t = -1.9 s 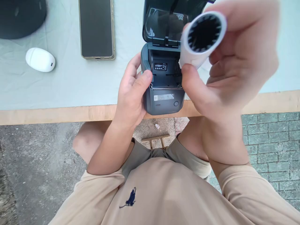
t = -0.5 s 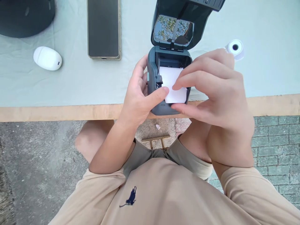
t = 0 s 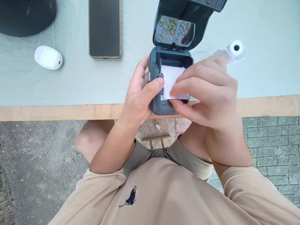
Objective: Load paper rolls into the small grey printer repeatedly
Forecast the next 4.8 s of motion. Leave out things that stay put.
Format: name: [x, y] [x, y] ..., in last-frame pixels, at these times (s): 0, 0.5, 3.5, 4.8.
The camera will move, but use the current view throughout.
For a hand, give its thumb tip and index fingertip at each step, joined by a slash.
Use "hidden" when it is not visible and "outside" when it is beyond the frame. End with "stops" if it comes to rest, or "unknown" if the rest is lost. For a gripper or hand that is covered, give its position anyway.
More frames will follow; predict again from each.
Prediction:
thin paper roll with wide black core: [172, 79] [178, 85] [173, 107] [176, 85]
left hand: [165, 75]/[163, 57] [172, 99]/[164, 51] [152, 66]/[167, 59] [164, 73]/[171, 56]
right hand: [175, 98]/[178, 95] [192, 76]/[225, 3] unknown

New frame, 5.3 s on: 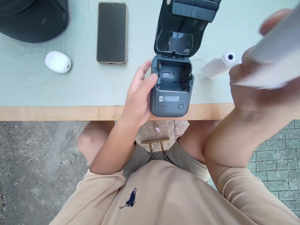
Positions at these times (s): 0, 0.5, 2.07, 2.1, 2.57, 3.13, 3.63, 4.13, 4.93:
small grey printer: [172, 81] [172, 81] [173, 81] [174, 82] [172, 85] [173, 84] [174, 83] [177, 82] [178, 85]
thin paper roll with wide black core: [222, 69] [274, 47] [244, 62] stops
thick paper roll with narrow core: [220, 65] [220, 65] [216, 68] [209, 68] [173, 79] [175, 88] [178, 90] [181, 93] [179, 109]
left hand: [156, 73]/[156, 61] [158, 73]/[161, 60] [162, 72]/[165, 61] [162, 72]/[165, 61] [164, 76]/[168, 64] [176, 87]/[168, 65] [177, 93]/[170, 65] [177, 104]/[160, 54] [172, 96]/[163, 57]

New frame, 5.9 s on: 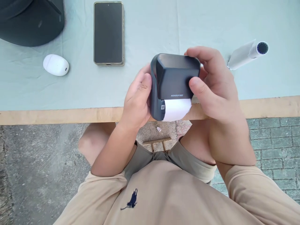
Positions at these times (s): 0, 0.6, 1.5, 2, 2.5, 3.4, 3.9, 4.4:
thin paper roll with wide black core: [247, 55] [247, 55] [247, 55] [247, 55] [247, 55] [247, 55] [268, 61] hidden
thick paper roll with narrow core: [177, 109] [174, 107] [173, 85] [204, 85] [244, 85] [216, 77] stops
left hand: [148, 68]/[166, 66] [144, 67]/[166, 70] [163, 76]/[167, 71] [159, 71]/[161, 64] [154, 69]/[170, 68] [156, 68]/[168, 67] [158, 69]/[169, 67] [162, 72]/[165, 64]
right hand: [192, 83]/[188, 53] [182, 93]/[183, 45] [178, 79]/[173, 70] unknown

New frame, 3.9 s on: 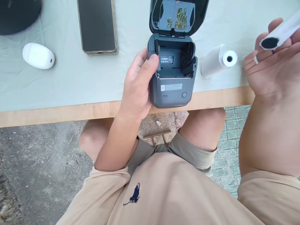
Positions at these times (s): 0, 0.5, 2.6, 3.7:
thin paper roll with wide black core: [281, 34] hidden [178, 72] [186, 93]
left hand: [156, 52]/[170, 49] [162, 56]/[164, 46] [173, 93]/[161, 45] [175, 104]/[160, 40]
right hand: [289, 39]/[281, 23] [214, 75]/[252, 8] [249, 28]/outside [189, 82]/[187, 70]

